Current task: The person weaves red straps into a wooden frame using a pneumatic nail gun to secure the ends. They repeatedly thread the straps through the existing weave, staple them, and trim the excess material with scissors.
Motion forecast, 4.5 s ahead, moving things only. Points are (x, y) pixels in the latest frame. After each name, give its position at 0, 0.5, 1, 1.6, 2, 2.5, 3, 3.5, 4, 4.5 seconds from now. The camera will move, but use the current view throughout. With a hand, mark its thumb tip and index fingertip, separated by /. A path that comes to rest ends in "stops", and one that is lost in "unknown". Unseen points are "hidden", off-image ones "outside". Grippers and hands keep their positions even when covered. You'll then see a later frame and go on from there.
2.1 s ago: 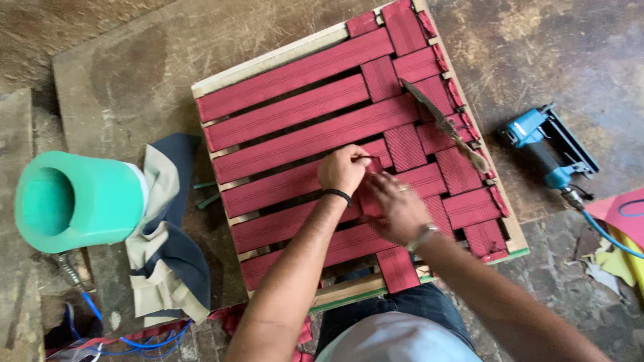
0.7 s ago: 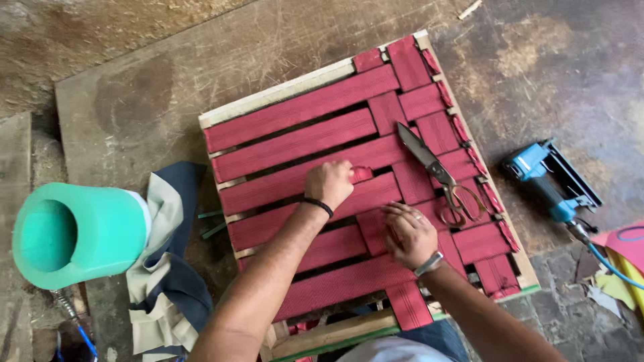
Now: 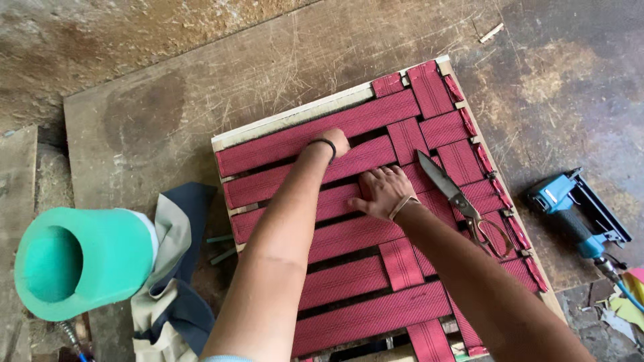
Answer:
blue pneumatic nail gun: (575, 214) (575, 214) (575, 214) (575, 214) (575, 214) (575, 214) (575, 214) (575, 214) (567, 203) (538, 137)
red webbing strap: (401, 263) (399, 266) (370, 184) (376, 187) stops
left hand: (346, 148)/(346, 144) (346, 156)/(355, 152) (342, 123)/(343, 120) (346, 86)/(341, 85) (351, 93)/(343, 83) (342, 83)/(339, 83) (343, 87)/(340, 84) (344, 90)/(343, 89) (343, 87)/(336, 89) (345, 86)/(333, 91)
right hand: (349, 204)/(365, 177) (344, 202)/(365, 175) (380, 146)/(386, 135) (360, 86)/(368, 85) (358, 86)/(356, 68) (357, 85)/(362, 83) (357, 82)/(364, 78) (363, 79)/(379, 58) (577, 215)/(588, 219) (523, 153)/(531, 154)

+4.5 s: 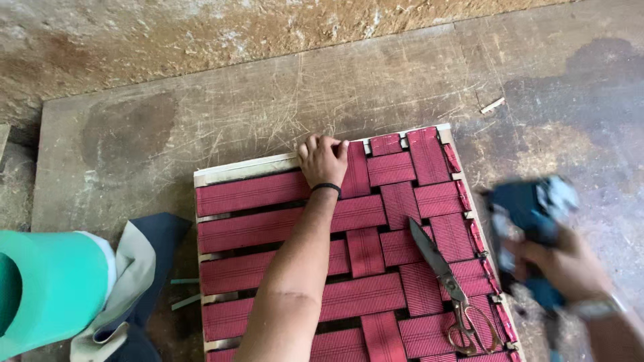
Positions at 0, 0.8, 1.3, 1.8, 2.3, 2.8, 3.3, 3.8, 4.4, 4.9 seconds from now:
blue pneumatic nail gun: (531, 233) (383, 159) (380, 159) (367, 158) (380, 165) (395, 162) (429, 178) (410, 171) stops
red webbing strap: (364, 251) (366, 253) (369, 251) (371, 249) (371, 249) (372, 248) (372, 248) (377, 321) (376, 325) (376, 307)
left hand: (346, 143)/(333, 146) (340, 147)/(332, 150) (338, 161)/(316, 139) (335, 165)/(311, 147) (328, 170)/(312, 147) (329, 171)/(314, 150) (329, 203)/(329, 189) outside outside outside
right hand: (517, 249)/(524, 250) (366, 171)/(365, 171) (358, 168)/(358, 170) (347, 169)/(347, 169) (358, 175)/(361, 178) (374, 171)/(376, 174) (399, 218)/(411, 184) outside outside outside

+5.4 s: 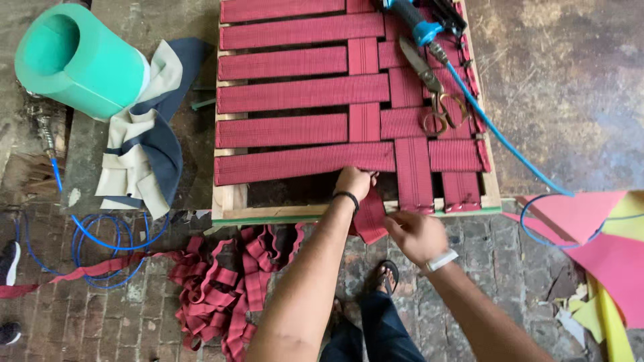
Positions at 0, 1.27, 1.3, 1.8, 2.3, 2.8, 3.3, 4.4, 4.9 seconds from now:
blue pneumatic nail gun: (423, 17) (423, 17) (423, 17) (423, 17) (423, 17) (423, 17) (423, 17) (425, 9) (407, 228)
red webbing strap: (364, 123) (366, 193) (365, 194) (364, 189) (362, 171) (359, 114) (359, 118) (373, 142) (374, 128)
left hand: (372, 169)/(374, 176) (367, 258)/(370, 263) (366, 260)/(369, 264) (365, 270)/(368, 275) (361, 258)/(366, 259) (358, 209)/(354, 209) (367, 215)/(360, 205) (371, 212)/(367, 198) (373, 207)/(375, 204)
right hand: (384, 222)/(389, 218) (384, 199)/(388, 148) (384, 199)/(388, 148) (384, 198)/(384, 145) (383, 196)/(387, 143) (378, 205)/(386, 153) (340, 165)/(365, 116) (418, 45)/(437, 23) (391, 248)/(395, 258)

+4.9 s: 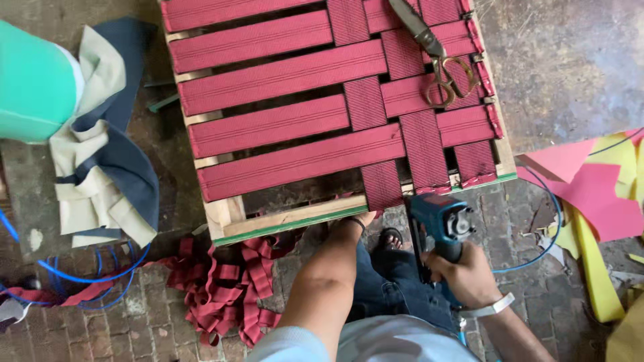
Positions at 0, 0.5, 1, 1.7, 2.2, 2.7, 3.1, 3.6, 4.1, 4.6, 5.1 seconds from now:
blue pneumatic nail gun: (441, 233) (429, 231) (405, 233) (428, 238) (478, 191) outside outside stops
large brass-handled scissors: (434, 48) (434, 48) (434, 48) (434, 48) (434, 48) (434, 48) (426, 63) (457, 126) (469, 187) (426, 194) (424, 193)
red webbing strap: (364, 103) (372, 105) (376, 104) (370, 107) (368, 113) (377, 110) (378, 43) (378, 43) (363, 117) (357, 118) (357, 117)
left hand: (378, 190)/(376, 182) (338, 189)/(354, 177) (338, 203)/(352, 185) (381, 197)/(374, 187) (387, 216)/(384, 203) (401, 245)/(389, 239) (447, 149)/(405, 116) (387, 194)/(380, 188) (385, 226)/(378, 225) (377, 228)/(379, 225) (379, 227)/(379, 224)
right hand: (429, 257)/(434, 265) (419, 255)/(429, 257) (398, 261)/(414, 266) (413, 263)/(427, 274) (471, 214)/(471, 191) (438, 22)/outside (444, 97)/(441, 72) (486, 156)/(478, 157) (530, 202)/(541, 194) (460, 213)/(469, 198) (465, 216)/(481, 193)

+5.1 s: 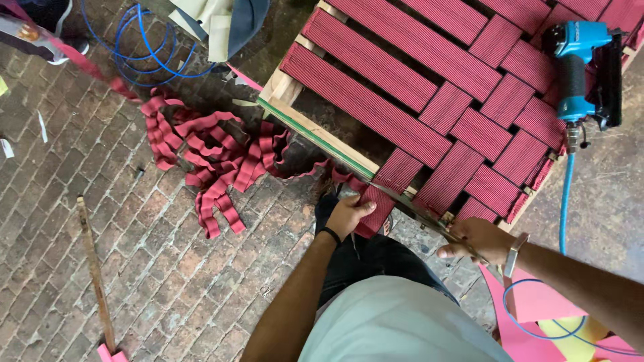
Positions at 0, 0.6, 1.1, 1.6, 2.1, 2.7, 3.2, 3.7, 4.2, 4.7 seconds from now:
blue pneumatic nail gun: (581, 70) (581, 70) (581, 70) (581, 70) (600, 59) (597, 173) (404, 256) (382, 242) (432, 231) (525, 179)
large brass-handled scissors: (428, 216) (421, 214) (412, 211) (436, 158) (491, 105) stops
long red webbing strap: hidden hidden hidden (362, 225) (376, 200) (366, 199) (358, 193) (346, 190) (319, 188) (370, 173)
left hand: (375, 205)/(376, 205) (373, 206)/(373, 207) (374, 208)/(376, 207) (364, 209)/(355, 207) (394, 188)/(388, 180) (384, 191)/(380, 179) (384, 191)/(382, 181) (375, 180)/(367, 171) (330, 165)/(338, 164) (351, 174)/(361, 162)
right hand: (440, 255)/(467, 253) (427, 243)/(448, 246) (424, 238)/(443, 243) (445, 190)/(448, 192) (570, 100)/(586, 86) (570, 183)/(580, 182) (381, 252)/(381, 265) (362, 243)/(367, 242) (417, 230)/(436, 224) (491, 186)/(525, 172)

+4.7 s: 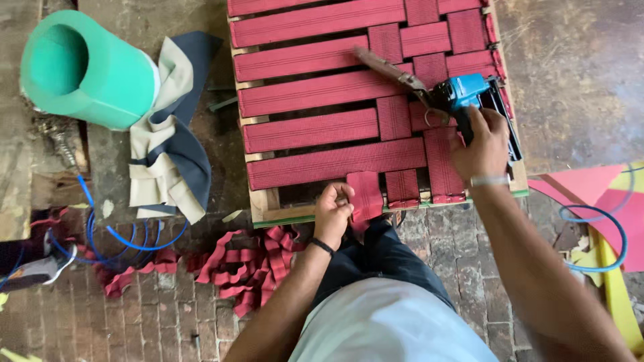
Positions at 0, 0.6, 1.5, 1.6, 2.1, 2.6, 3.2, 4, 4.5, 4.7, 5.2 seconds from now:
long red webbing strap: (364, 197) (362, 197) (358, 188) (356, 186) (351, 203) (355, 200) (355, 198) (355, 197) (335, 171) (337, 173) (347, 193)
left hand: (351, 209)/(351, 195) (336, 179)/(338, 168) (351, 151)/(346, 150) (351, 153)/(345, 151) (337, 143)/(336, 142) (334, 131)/(342, 131) (333, 135)/(347, 139) (334, 138)/(340, 143) (315, 77)/(318, 74) (327, 56)/(330, 53) (336, 66)/(326, 70)
right hand: (455, 136)/(469, 109) (365, 198)/(369, 190) (357, 183)/(365, 157) (357, 180)/(361, 152) (347, 165)/(356, 160) (346, 161)/(356, 159) (346, 157)/(356, 150) (342, 161)/(355, 154) (345, 154)/(347, 132) (318, 116)/(334, 79) (310, 101)/(332, 88)

